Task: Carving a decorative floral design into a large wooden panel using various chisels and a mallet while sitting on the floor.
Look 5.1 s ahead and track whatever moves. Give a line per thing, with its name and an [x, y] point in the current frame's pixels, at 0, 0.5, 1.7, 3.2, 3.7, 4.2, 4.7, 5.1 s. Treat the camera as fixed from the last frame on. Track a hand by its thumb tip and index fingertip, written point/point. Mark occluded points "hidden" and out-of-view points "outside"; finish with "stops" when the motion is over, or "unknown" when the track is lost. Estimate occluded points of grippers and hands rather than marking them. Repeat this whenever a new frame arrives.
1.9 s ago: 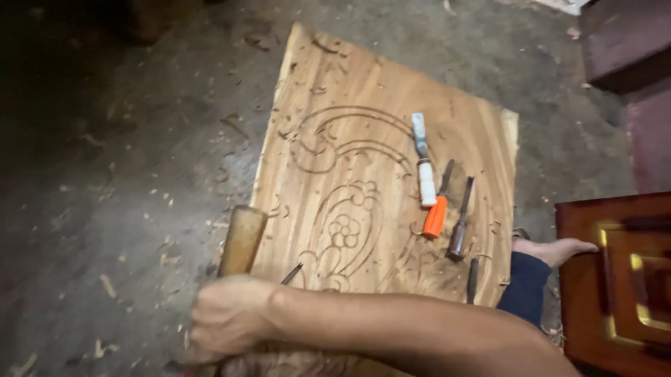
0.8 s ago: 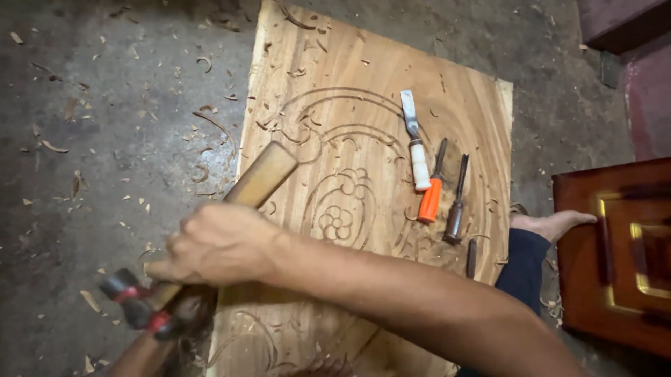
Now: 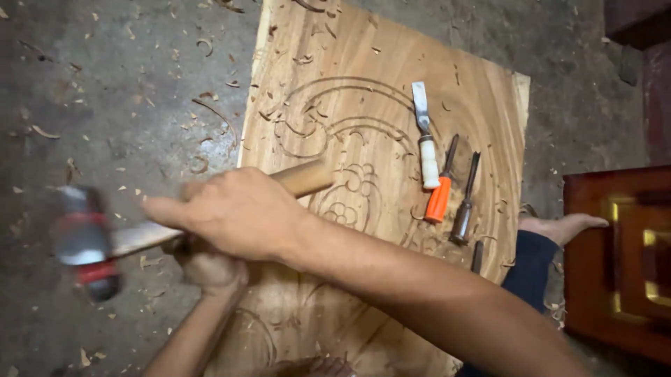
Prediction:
red-banded ball-peen hammer: [178, 222] [231, 184] [334, 147] [384, 279] stops
wooden-handled carving chisel: [194, 246] [246, 234] [297, 211] [236, 327] [226, 371] outside outside outside
left hand: [196, 222]/[201, 216] [229, 196]/[226, 192] [305, 163]/[303, 170] [286, 334]/[298, 303] outside/[286, 368] outside/[305, 363] outside outside
right hand: [159, 221]/[154, 209] [218, 189]/[225, 182] [321, 147]/[313, 139] [340, 285]/[339, 262] [358, 366]/[342, 361] outside/[560, 368] outside [664, 295]/[642, 271]

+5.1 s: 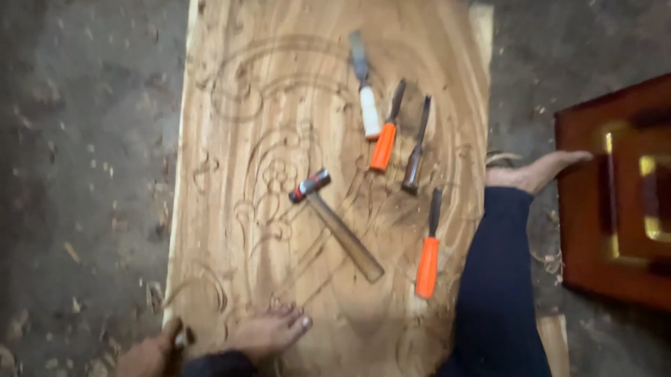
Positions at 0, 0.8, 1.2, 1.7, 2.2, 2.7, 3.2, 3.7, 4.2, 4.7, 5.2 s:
red-banded ball-peen hammer: [337, 226] [337, 226] [337, 226] [337, 226] [335, 226] [311, 218] [105, 325] [115, 300] [54, 359] [106, 294] [124, 269]
wooden-handled carving chisel: [173, 338] [148, 359] [100, 283] [121, 282] [134, 300] [141, 308] [171, 300] [192, 293] [209, 288] hidden hidden
left hand: [291, 336]/[306, 321] [181, 364]/[171, 333] [177, 263]/[168, 233] [115, 263]/[123, 277] [114, 301]/[115, 315] [121, 308]/[129, 319] [126, 343]/[134, 357] [181, 310]/[184, 317] [201, 290]/[201, 295] [202, 281]/[200, 283] [201, 278]/[198, 278]
right hand: [620, 224]/[610, 207] [572, 181]/[560, 167] [397, 311]/[401, 291] [201, 370]/[196, 354] [302, 239]/[315, 218] [264, 232]/[270, 213] [49, 335]/[38, 336] [61, 337]/[73, 317] [15, 347]/[12, 344] [39, 314]/[29, 316] [74, 289]/[82, 284]

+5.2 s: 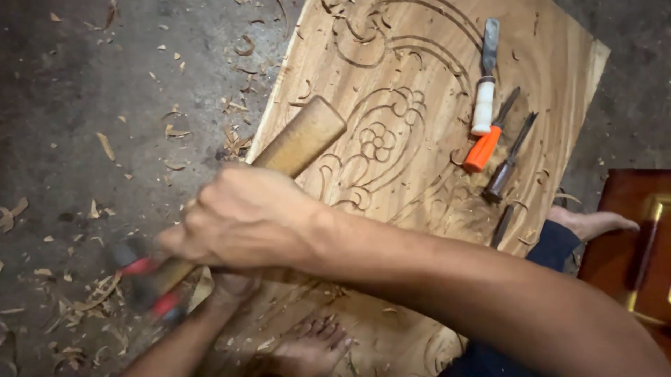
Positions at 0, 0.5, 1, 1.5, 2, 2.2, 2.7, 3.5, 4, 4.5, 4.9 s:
red-banded ball-peen hammer: [231, 212] [184, 236] [249, 195] [284, 164] [267, 133] [314, 149] [247, 123] [341, 118] [405, 124] [445, 96] [483, 111]
wooden-handled carving chisel: hidden hidden hidden hidden [282, 187] [285, 189] [284, 193] [312, 177] [328, 180] [355, 171] [372, 175]
left hand: [268, 233]/[266, 232] [271, 233]/[268, 228] [275, 229]/[272, 221] [265, 192]/[263, 177] [274, 171]/[275, 150] [280, 166]/[283, 149] [260, 146]/[263, 159] [312, 127]/[310, 143] [340, 127]/[332, 128] [383, 132]/[374, 132] [406, 145]/[402, 147]
right hand: [213, 232]/[220, 227] [176, 228]/[173, 222] [218, 195]/[225, 195] [245, 174]/[262, 164] [255, 139]/[267, 133] [271, 144]/[274, 135] [259, 125]/[245, 103] [341, 117]/[337, 102] [384, 113]/[382, 108] [434, 111]/[432, 98] [467, 140]/[467, 121]

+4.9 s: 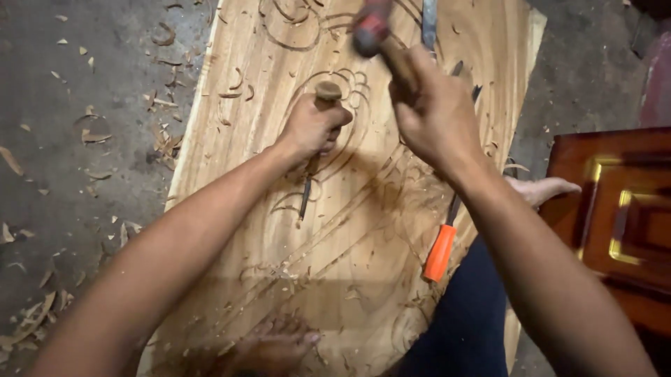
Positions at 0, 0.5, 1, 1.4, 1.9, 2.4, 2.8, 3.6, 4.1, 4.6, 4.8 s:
red-banded ball-peen hammer: [404, 71] [420, 133] [469, 141] [439, 175] [473, 217] [439, 265] [450, 305] [411, 327] [375, 304] [369, 299] [353, 303]
wooden-handled carving chisel: [315, 155] [333, 167] [345, 166] [360, 178] [367, 189] [369, 225] [373, 239] [354, 262] [222, 201] [226, 207] [217, 201]
left hand: [343, 120]/[339, 122] [373, 134]/[363, 142] [389, 129]/[379, 132] [397, 164]/[388, 167] [405, 190]/[396, 187] [404, 236]/[404, 228] [404, 257]/[403, 249] [380, 297]/[386, 294] [296, 219]/[298, 194] [270, 213]/[276, 201] [261, 211]/[266, 203]
right hand: [394, 103]/[391, 85] [414, 139]/[416, 127] [446, 139]/[464, 116] [437, 179]/[446, 162] [437, 212]/[450, 199] [430, 255]/[452, 240] [422, 287]/[432, 285] [394, 318]/[408, 310] [362, 299]/[370, 298] [353, 296]/[363, 298] [342, 301]/[357, 291]

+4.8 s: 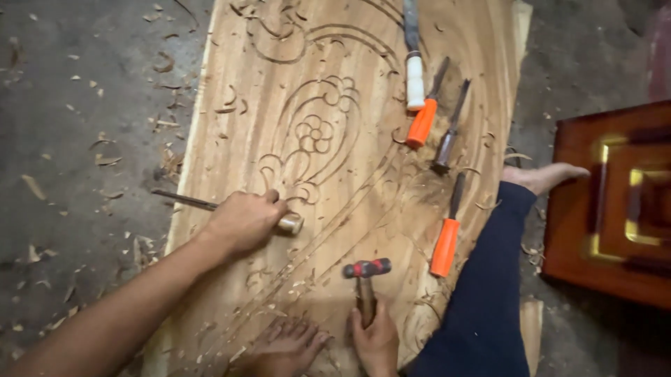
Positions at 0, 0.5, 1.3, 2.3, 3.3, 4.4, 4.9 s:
red-banded ball-peen hammer: [367, 309] [359, 304] [359, 304] [359, 304] [359, 304] [359, 306] [354, 315]
wooden-handled carving chisel: [231, 210] [204, 247] [197, 296] [204, 295] [221, 174] [204, 203] [212, 235]
white-handled flat chisel: [413, 53] [413, 53] [341, 175] [341, 217] [357, 175] stops
left hand: [273, 219]/[277, 211] [257, 247]/[252, 243] [245, 308]/[239, 305] [245, 311]/[250, 299] [248, 174]/[249, 173] [175, 171]/[174, 179] [187, 198]/[187, 214]
right hand: [356, 307]/[371, 297] [429, 217]/[448, 201] [377, 207]/[378, 182] [380, 236]/[369, 217] [383, 227]/[397, 210] [344, 299]/[374, 265] [304, 260]/[299, 251]

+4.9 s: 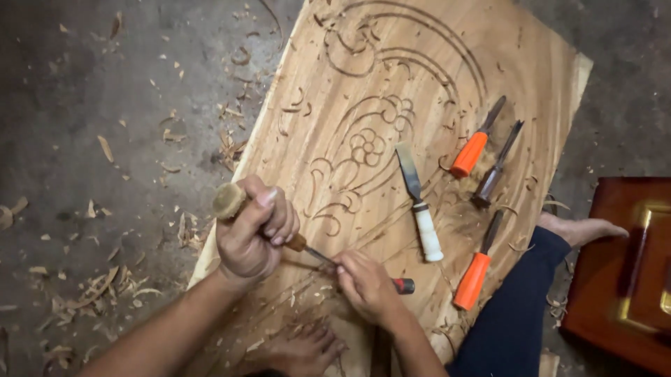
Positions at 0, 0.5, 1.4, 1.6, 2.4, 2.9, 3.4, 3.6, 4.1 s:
red-banded ball-peen hammer: [382, 337] [382, 337] [429, 293] [319, 244] [282, 189] [262, 166] [325, 141] [322, 137] [369, 121]
wooden-handled carving chisel: [281, 235] [262, 211] [268, 238] [252, 241] [251, 226] [261, 192] [291, 187] [298, 184] [313, 178]
left hand: [264, 196]/[261, 211] [236, 182]/[234, 190] [252, 222]/[250, 235] [253, 226]/[251, 229] [253, 204]/[254, 186] [247, 181]/[260, 167] [288, 155]/[293, 162] [299, 147]/[296, 159] [324, 141]/[325, 137]
right hand: [342, 271]/[339, 261] [377, 323]/[395, 304] [398, 282]/[415, 264] [308, 237]/[294, 212] [234, 198]/[241, 185] [258, 167]/[260, 159] [301, 145]/[301, 132] [307, 134]/[314, 129] [360, 119]/[356, 111]

